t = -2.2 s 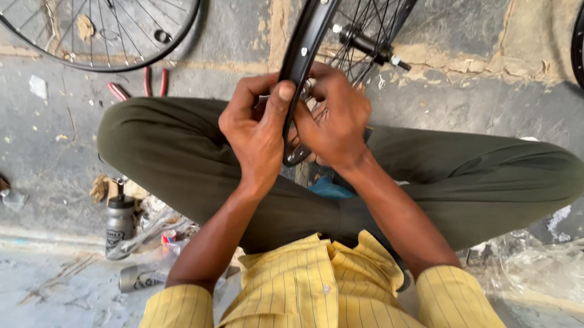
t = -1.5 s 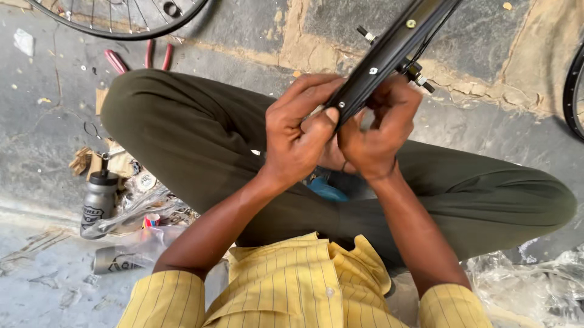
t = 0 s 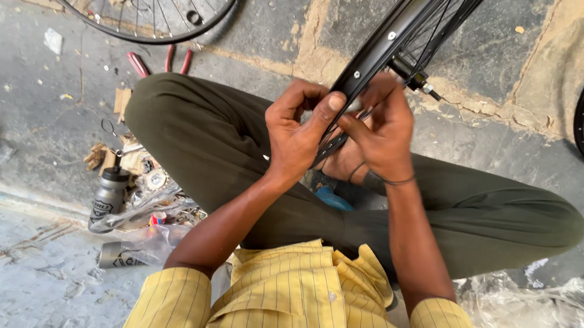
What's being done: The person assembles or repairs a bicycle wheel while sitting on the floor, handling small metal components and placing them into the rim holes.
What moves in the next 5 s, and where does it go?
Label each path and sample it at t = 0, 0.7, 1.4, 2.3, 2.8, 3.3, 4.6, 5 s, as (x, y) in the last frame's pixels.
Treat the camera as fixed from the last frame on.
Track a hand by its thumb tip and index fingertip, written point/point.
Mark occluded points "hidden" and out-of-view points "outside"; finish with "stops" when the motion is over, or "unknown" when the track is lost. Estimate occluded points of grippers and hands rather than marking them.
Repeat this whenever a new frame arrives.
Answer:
black spoked bicycle wheel: (388, 56) (390, 53) (387, 53) (368, 57) (385, 52) (387, 56) (389, 59) (394, 59)
small round metal spoke wrench: (355, 104) (353, 108) hidden (357, 87) (367, 96) (370, 100) hidden (391, 100)
left hand: (336, 97)/(327, 96) (339, 94)/(334, 89) (337, 97)/(339, 91) (326, 57)/(330, 63) (361, 105)/(335, 67) (361, 116)/(348, 63) (377, 105)/(363, 46) (371, 120)/(357, 69)
right hand: (347, 117)/(353, 96) (341, 105)/(357, 89) (348, 106)/(364, 96) (356, 98)/(359, 85) (365, 100)/(356, 63) (352, 101)/(377, 78) (357, 101)/(376, 83) (385, 99)/(389, 76)

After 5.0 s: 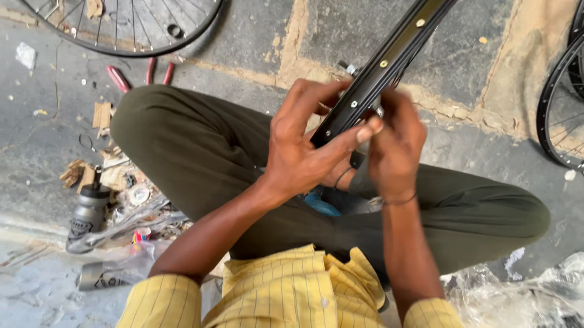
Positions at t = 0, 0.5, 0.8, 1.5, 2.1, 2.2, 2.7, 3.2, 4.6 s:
black spoked bicycle wheel: (379, 73) (370, 71) (375, 78) (376, 68) (388, 74) (389, 76) (385, 60) (388, 79) (380, 91)
small round metal spoke wrench: (378, 111) (362, 109) (360, 113) (356, 123) (374, 113) (369, 118) (360, 122) (351, 125) (363, 152)
left hand: (361, 132)/(345, 84) (362, 132)/(344, 80) (366, 140)/(348, 91) (356, 135)/(335, 98) (367, 140)/(350, 94) (372, 141)/(355, 90) (383, 94)/(361, 53) (348, 150)/(337, 114) (351, 153)/(339, 115)
right hand: (372, 110)/(375, 88) (364, 106)/(374, 84) (360, 94)/(376, 80) (379, 94)/(362, 97) (364, 116)/(372, 104) (361, 111)/(376, 83) (370, 98)/(368, 105) (350, 126)/(369, 115) (344, 139)/(359, 129)

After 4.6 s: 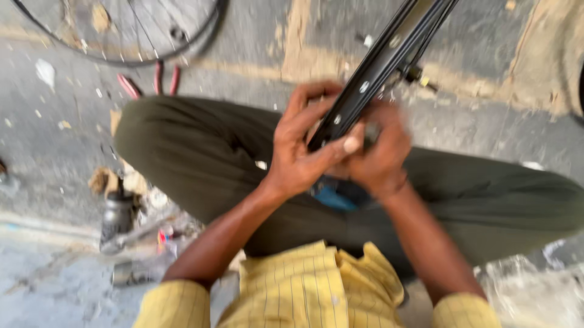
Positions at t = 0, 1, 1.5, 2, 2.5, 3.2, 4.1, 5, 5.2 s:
black spoked bicycle wheel: (385, 59) (386, 55) (391, 55) (385, 50) (389, 56) (387, 57) (398, 45) (401, 55) (395, 52)
small round metal spoke wrench: (370, 133) (366, 132) (370, 104) hidden hidden hidden (344, 72) (323, 82) (323, 91)
left hand: (355, 136)/(338, 94) (358, 137)/(342, 87) (363, 125)/(339, 78) (362, 128)/(339, 86) (370, 135)/(355, 83) (370, 131)/(357, 86) (335, 98)/(307, 65) (330, 106)/(304, 66) (329, 101)/(305, 66)
right hand: (347, 120)/(364, 107) (347, 115)/(362, 102) (369, 111)/(377, 80) (342, 100)/(374, 78) (348, 111)/(379, 97) (349, 113)/(378, 99) (344, 88)/(326, 57) (314, 82)/(312, 47) (331, 92)/(331, 73)

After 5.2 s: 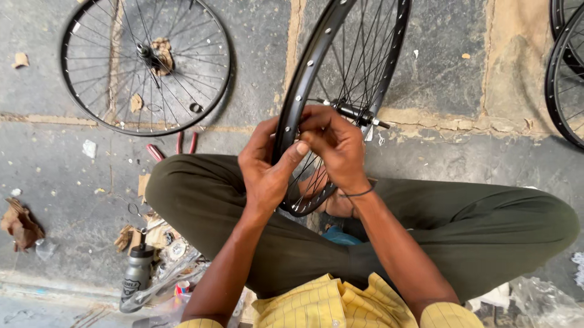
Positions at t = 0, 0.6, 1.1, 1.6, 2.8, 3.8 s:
black spoked bicycle wheel: (347, 105) (346, 106) (353, 104) (355, 102) (357, 88) (354, 77)
small round metal spoke wrench: (300, 136) (315, 136) (323, 137) (334, 120) (328, 127) hidden
left hand: (303, 141)/(287, 120) (314, 150)/(301, 119) (323, 150)/(305, 119) (324, 135)/(309, 104) (323, 147)/(311, 118) (327, 145)/(315, 119)
right hand: (306, 136)/(305, 123) (305, 145)/(318, 125) (316, 136)/(328, 123) (339, 129)/(356, 110) (320, 133)/(330, 122) (320, 135)/(333, 130)

